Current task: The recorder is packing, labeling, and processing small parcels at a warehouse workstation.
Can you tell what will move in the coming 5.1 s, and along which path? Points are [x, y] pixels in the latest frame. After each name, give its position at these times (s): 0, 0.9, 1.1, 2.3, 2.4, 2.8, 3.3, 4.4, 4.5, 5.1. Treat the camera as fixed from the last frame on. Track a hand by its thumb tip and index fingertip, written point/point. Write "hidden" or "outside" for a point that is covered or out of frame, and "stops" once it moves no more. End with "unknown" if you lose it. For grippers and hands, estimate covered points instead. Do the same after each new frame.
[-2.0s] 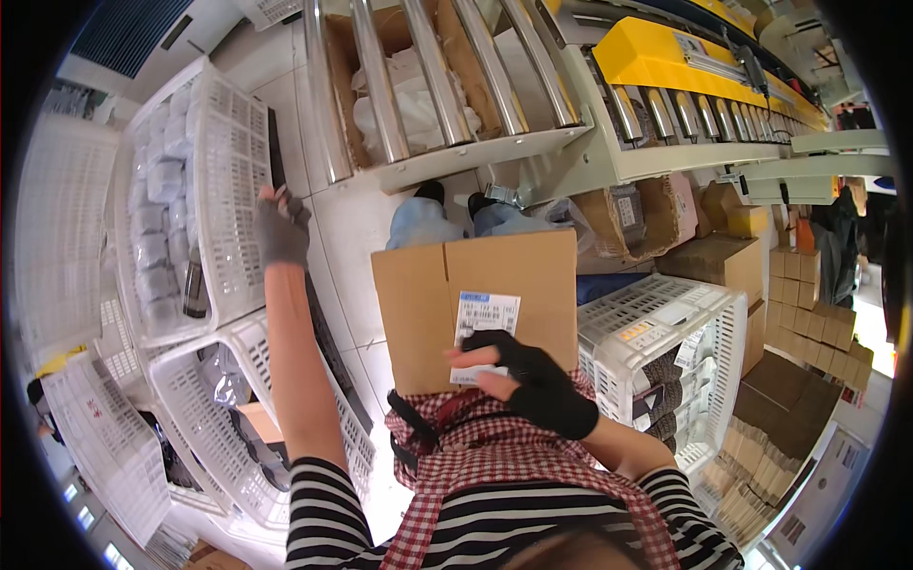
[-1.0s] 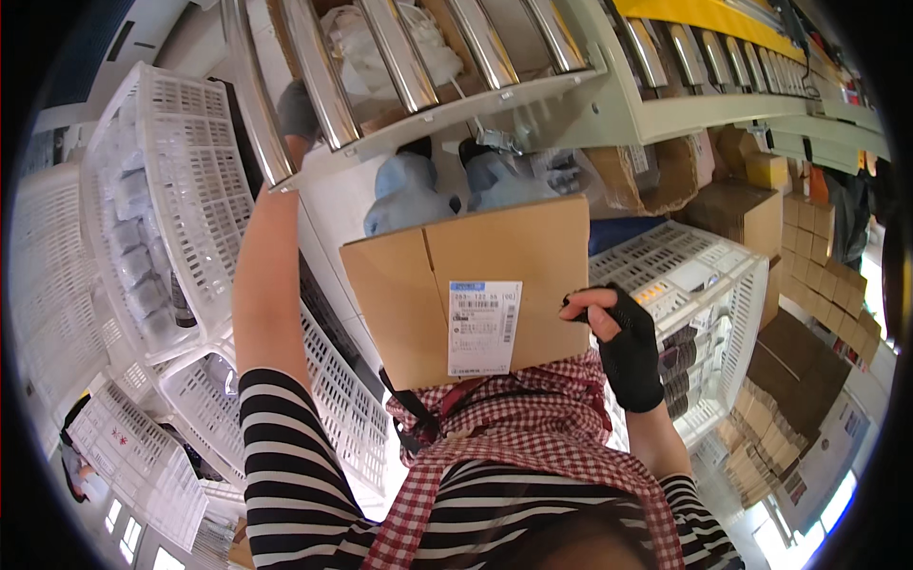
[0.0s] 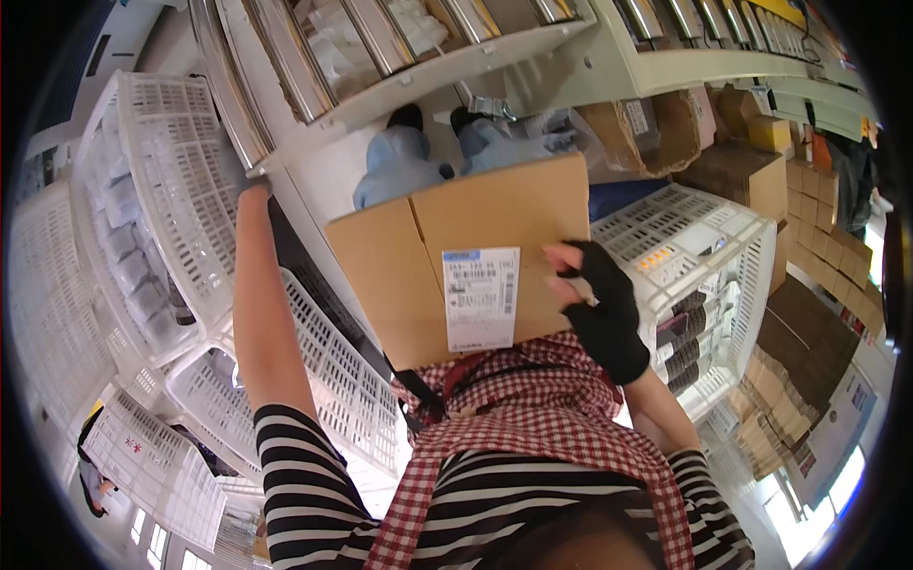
strip of shipping labels on white backing paper: [481, 299] [501, 330] [505, 331] [359, 290] [395, 341] [443, 365] [422, 361] [425, 328] [428, 325] [427, 333]
white shipping label: [481, 299] [501, 330] [505, 331] [441, 341] [464, 352] [490, 386] [492, 405] [509, 299] [520, 267] [519, 250]
white shipping label: hidden hidden hidden [304, 296] [347, 347] [400, 347] [408, 358] hidden hidden hidden
left hand: [241, 123]/[239, 108] [477, 371]/[473, 364] [483, 378]/[479, 376] [248, 335]/[249, 332] [246, 342]/[252, 337] [395, 378]/[417, 340] [443, 394]/[417, 355] [424, 342]/[401, 311] [426, 338]/[403, 306] [421, 343]/[392, 308]
right hand: [553, 283]/[554, 250] [546, 322]/[550, 276] [541, 342]/[540, 318] [467, 342]/[478, 331] [474, 341]/[481, 331] [496, 374]/[499, 366] [499, 377]/[480, 358] [503, 268]/[495, 252] [472, 263]/[462, 253] [569, 250]/[597, 206]

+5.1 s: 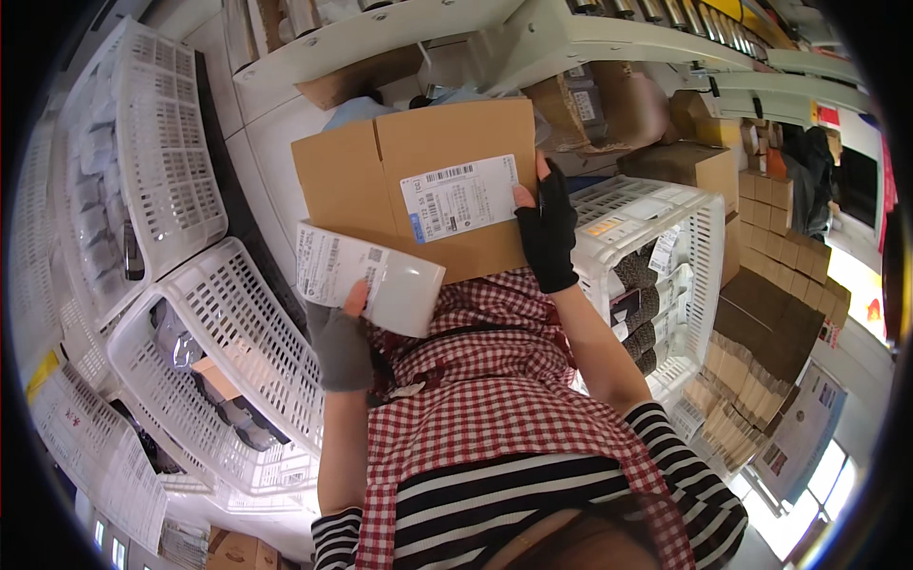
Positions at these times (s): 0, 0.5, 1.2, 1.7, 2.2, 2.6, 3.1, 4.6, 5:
strip of shipping labels on white backing paper: [368, 279] [355, 283] [370, 306] [383, 291] [390, 320] [400, 304] [404, 309] [388, 288] [386, 272]
flattened cardboard box: [418, 192] [397, 17] hidden hidden hidden hidden hidden hidden hidden
white shipping label: hidden hidden [436, 330] [462, 338] [559, 207] [457, 204] [469, 202] hidden hidden
white shipping label: hidden hidden [319, 274] [347, 272] hidden hidden hidden [424, 330] [445, 339]
left hand: [361, 283]/[334, 253] [363, 300]/[320, 266] [355, 295]/[342, 265] [399, 301]/[387, 267] [352, 300]/[337, 279] [366, 288]/[350, 269] [363, 291]/[333, 265] [356, 270]/[351, 243] [396, 295]/[373, 254]
right hand: [509, 194]/[534, 152] outside [445, 300]/[450, 280] [449, 296]/[434, 282] [550, 158]/[551, 141] [418, 218]/[405, 173] [526, 182]/[556, 138] [474, 333]/[463, 308] [451, 304]/[425, 283]

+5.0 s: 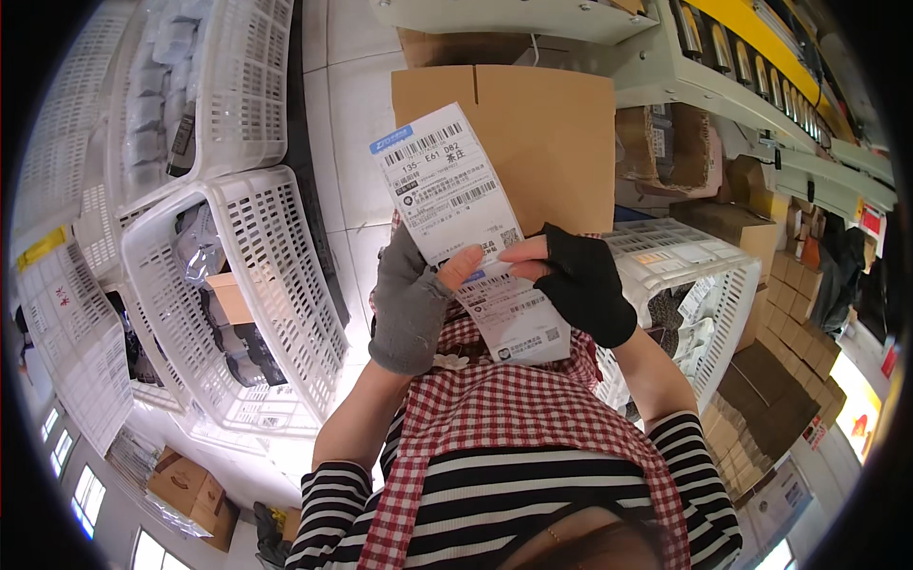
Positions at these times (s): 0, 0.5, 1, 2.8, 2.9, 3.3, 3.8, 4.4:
strip of shipping labels on white backing paper: [468, 228] [470, 252] [475, 284] [408, 263] [424, 265] [431, 280] [425, 287] [422, 283]
white shipping label: [514, 306] [526, 306] [526, 162] outside stops
white shipping label: [445, 182] [443, 211] [420, 230] [354, 198] [372, 189] [372, 191] [372, 210] [361, 199]
left hand: [477, 250]/[459, 208] [463, 245]/[448, 213] [426, 238]/[411, 213] [378, 218]/[379, 210] [406, 227]/[400, 216] [405, 233]/[411, 222] [395, 230]/[399, 220] [394, 242]/[395, 221]
right hand: [517, 278]/[502, 250] [522, 260]/[520, 251] [513, 134]/[513, 122] [733, 188]/[725, 182] [741, 223]/[732, 213] [735, 233]/[724, 229] [717, 229]/[714, 237] [723, 227]/[723, 233]

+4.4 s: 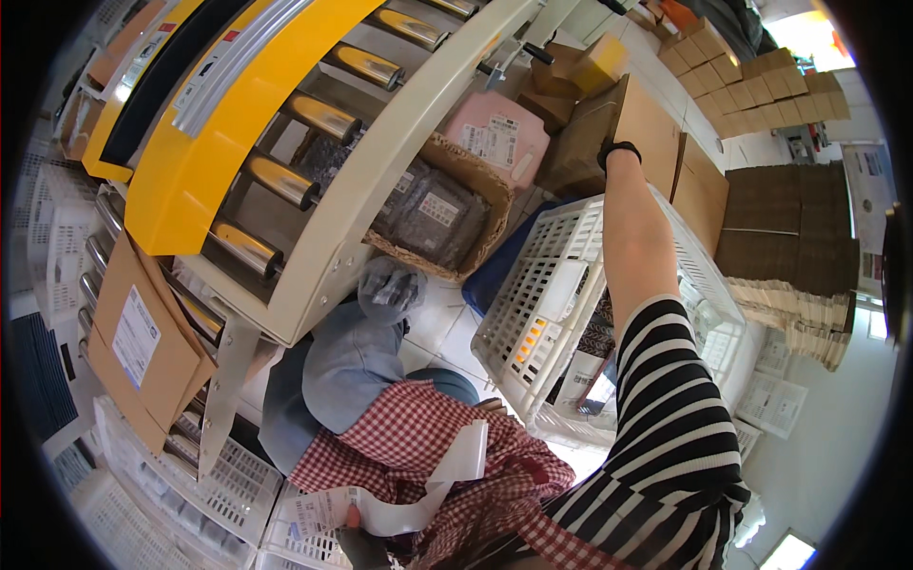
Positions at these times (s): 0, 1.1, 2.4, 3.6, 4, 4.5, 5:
strip of shipping labels on white backing paper: [399, 513] [410, 565] [367, 558] [395, 552] [414, 558] [432, 562] [427, 552]
stack of flattened cardboard boxes: hidden [356, 524] [267, 478] stops
flattened cardboard box: hidden hidden [280, 410] [342, 439] stops
white shipping label: [322, 510] outside outside [339, 549] [350, 556] [343, 556] [357, 547]
left hand: [360, 513]/[352, 496] outside/[371, 559] [322, 565]/[305, 545] [380, 550]/[376, 535] [400, 545]/[388, 547] [389, 541]/[382, 541] [400, 533]/[393, 534]
right hand: [598, 140]/[606, 140] outside [353, 450]/[325, 428] [362, 529]/[344, 519] [390, 550]/[371, 544] [383, 560]/[368, 549] [397, 533]/[374, 537]

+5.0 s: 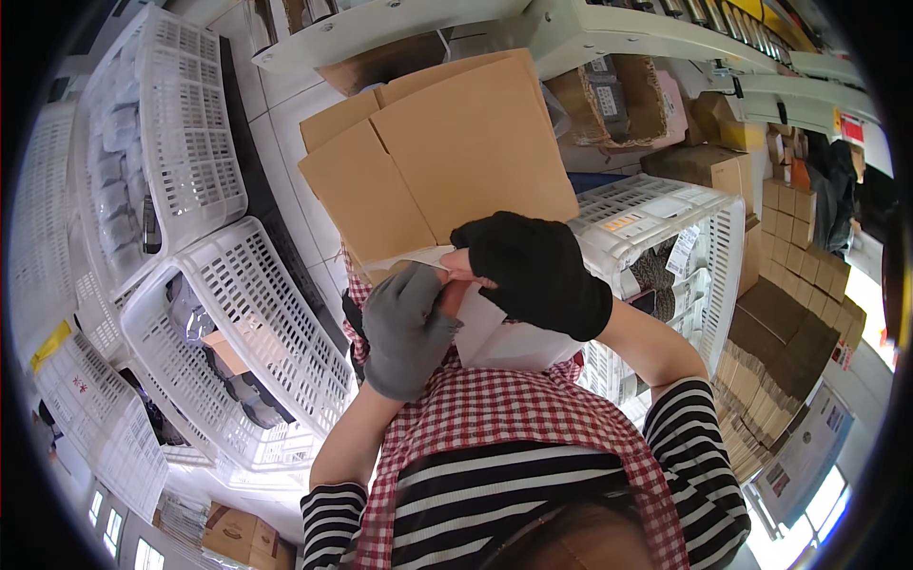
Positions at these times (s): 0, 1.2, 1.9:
strip of shipping labels on white backing paper: [485, 325] [403, 292] [402, 287]
white shipping label: [407, 262] [507, 156] [477, 176]
left hand: [453, 288]/[445, 284] [291, 322]/[295, 277] [401, 342]/[348, 288]
right hand: [471, 275]/[450, 257] [437, 222]/[421, 168] [421, 310]/[417, 280]

